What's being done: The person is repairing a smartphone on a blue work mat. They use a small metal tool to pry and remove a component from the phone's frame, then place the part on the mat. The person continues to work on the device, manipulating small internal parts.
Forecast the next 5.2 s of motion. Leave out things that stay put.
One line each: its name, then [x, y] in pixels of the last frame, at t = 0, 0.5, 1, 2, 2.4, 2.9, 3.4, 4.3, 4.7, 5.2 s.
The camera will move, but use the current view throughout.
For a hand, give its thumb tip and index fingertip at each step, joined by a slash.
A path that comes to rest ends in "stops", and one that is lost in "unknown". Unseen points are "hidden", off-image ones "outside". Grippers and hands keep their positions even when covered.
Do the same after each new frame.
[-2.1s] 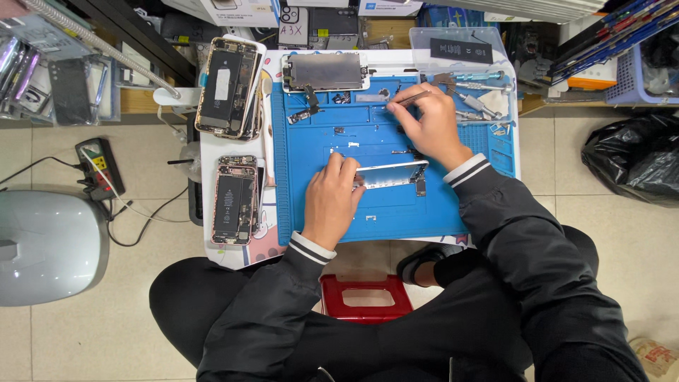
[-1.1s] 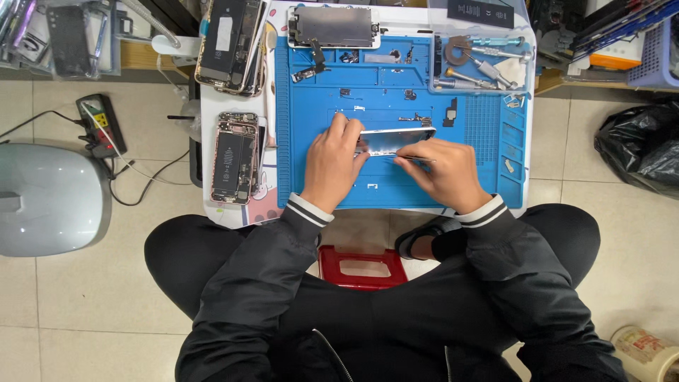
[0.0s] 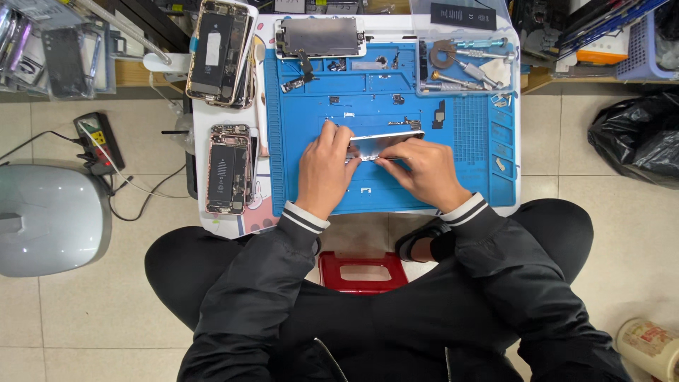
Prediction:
silver phone back housing: [382, 146] [384, 146] [382, 145] [384, 145] [385, 146] [383, 145] [385, 146] [378, 148] [375, 135] [364, 139]
metal tweezers: [390, 159] [390, 162] [389, 162] [433, 61] [420, 61] [459, 56] [502, 113] [481, 122] stops
left hand: [355, 161]/[350, 143] [356, 162]/[351, 141] [356, 162]/[351, 143] [357, 157]/[348, 144] [356, 157]/[350, 145] [356, 156]/[349, 147] [352, 161]/[351, 143] [354, 158]/[353, 114] [365, 150]/[334, 110] [374, 152]/[358, 123]
right hand: [382, 155]/[383, 158] [382, 159]/[383, 162] [380, 161]/[381, 164] [417, 63]/[418, 67] [404, 65]/[407, 67] [441, 51]/[438, 53] [491, 116]/[490, 110] [416, 131]/[408, 127] [414, 131]/[413, 124] [390, 154]/[397, 165]

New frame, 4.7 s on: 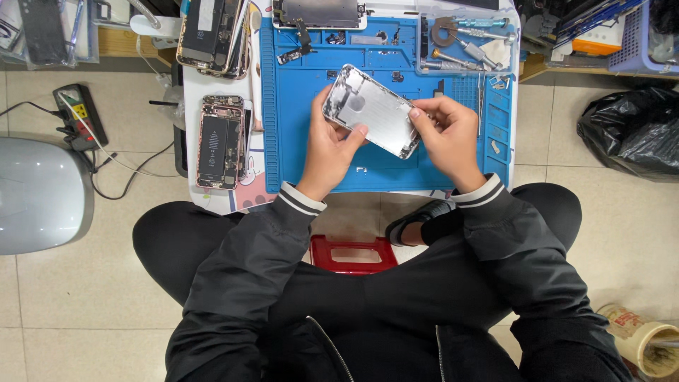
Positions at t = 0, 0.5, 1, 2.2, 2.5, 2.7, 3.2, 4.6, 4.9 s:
silver phone back housing: [373, 111] [362, 115] [353, 103] [369, 119] [359, 118] [351, 120] [341, 121] [323, 125] [331, 122]
gray-handled screwdriver: [475, 51] [475, 51] [477, 51] [439, 99] [393, 116] [372, 115] [353, 112] [333, 119] [344, 118]
left hand: [363, 126]/[332, 83] [372, 128]/[357, 98] [349, 119]/[333, 112] [333, 123]/[342, 117] [328, 132]/[336, 103] [329, 129]/[340, 105] [325, 130]/[337, 107] [316, 135]/[322, 114] [321, 137]/[327, 116]
right hand: [413, 108]/[412, 102] [388, 130]/[394, 142] [480, 52]/[487, 46] [453, 83]/[442, 89] [391, 108]/[394, 117] [368, 109]/[371, 113] [347, 110]/[354, 114] [328, 117]/[334, 121] [336, 115]/[344, 120]

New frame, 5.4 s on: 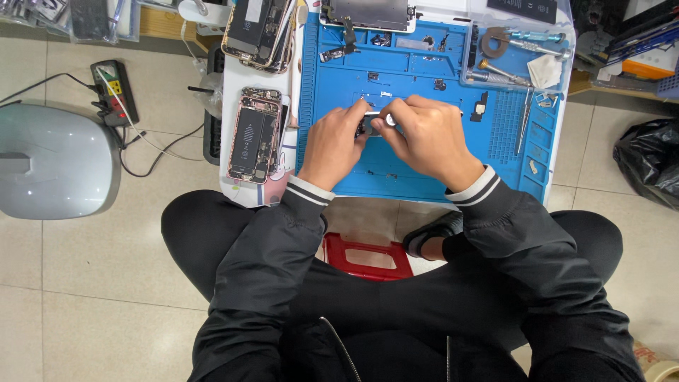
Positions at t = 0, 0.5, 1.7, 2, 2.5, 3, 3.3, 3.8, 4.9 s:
silver phone back housing: [369, 123] [367, 124] [409, 124] [408, 124] [409, 126] [408, 124] [408, 125] [410, 124] [383, 125]
gray-handled screwdriver: [387, 120] [385, 121] [371, 122] [369, 123] [369, 124] [371, 123] [369, 125] [372, 125] [387, 123]
right hand: [381, 119]/[387, 122] [379, 120]/[384, 122] [376, 113]/[369, 106] [376, 115]/[367, 106] [377, 122]/[368, 113] [384, 116]/[374, 111] [380, 117]/[375, 115] [380, 119]/[374, 114] [402, 112]/[389, 112]

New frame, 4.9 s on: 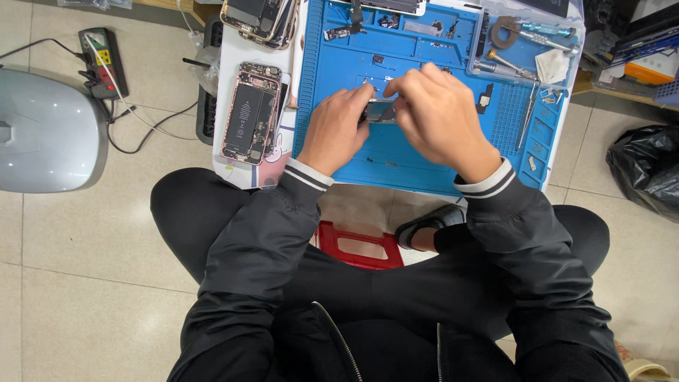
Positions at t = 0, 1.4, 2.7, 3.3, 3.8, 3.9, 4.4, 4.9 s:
silver phone back housing: [386, 110] [416, 112] stops
metal tweezers: [526, 118] [529, 118] [407, 127] [403, 128] [402, 126] [403, 126] [405, 128] [402, 137]
gray-handled screwdriver: [390, 108] [531, 60] stops
left hand: [356, 120]/[365, 107] [365, 117]/[374, 102] [362, 123]/[373, 103] [364, 122]/[372, 106] [364, 123]/[373, 107] [364, 122]/[372, 106] [363, 122]/[372, 106] [369, 129]/[373, 106]
right hand: [407, 97]/[395, 95] [531, 105]/[548, 84] [387, 121]/[387, 121] [387, 123]/[386, 121] [387, 121]/[387, 120] [387, 121]/[387, 120] [391, 126]/[389, 124] [389, 134]/[387, 132]

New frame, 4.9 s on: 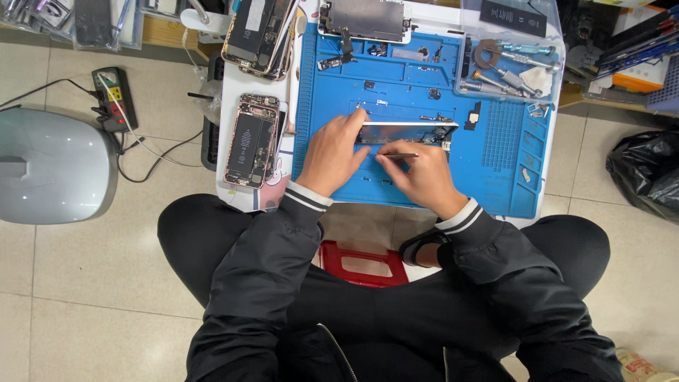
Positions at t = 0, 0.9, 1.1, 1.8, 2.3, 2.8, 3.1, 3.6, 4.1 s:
metal tweezers: [396, 156] [397, 157] [398, 156] [400, 153] [402, 152] [401, 152] [427, 140] [454, 61] [447, 61]
right hand: [382, 154]/[380, 153] [384, 156]/[382, 154] [386, 154]/[382, 153] [388, 152]/[385, 152] [386, 152]/[384, 150] [387, 153]/[385, 151] [395, 142]/[396, 143] [431, 62]/[427, 68] [425, 63]/[427, 63]

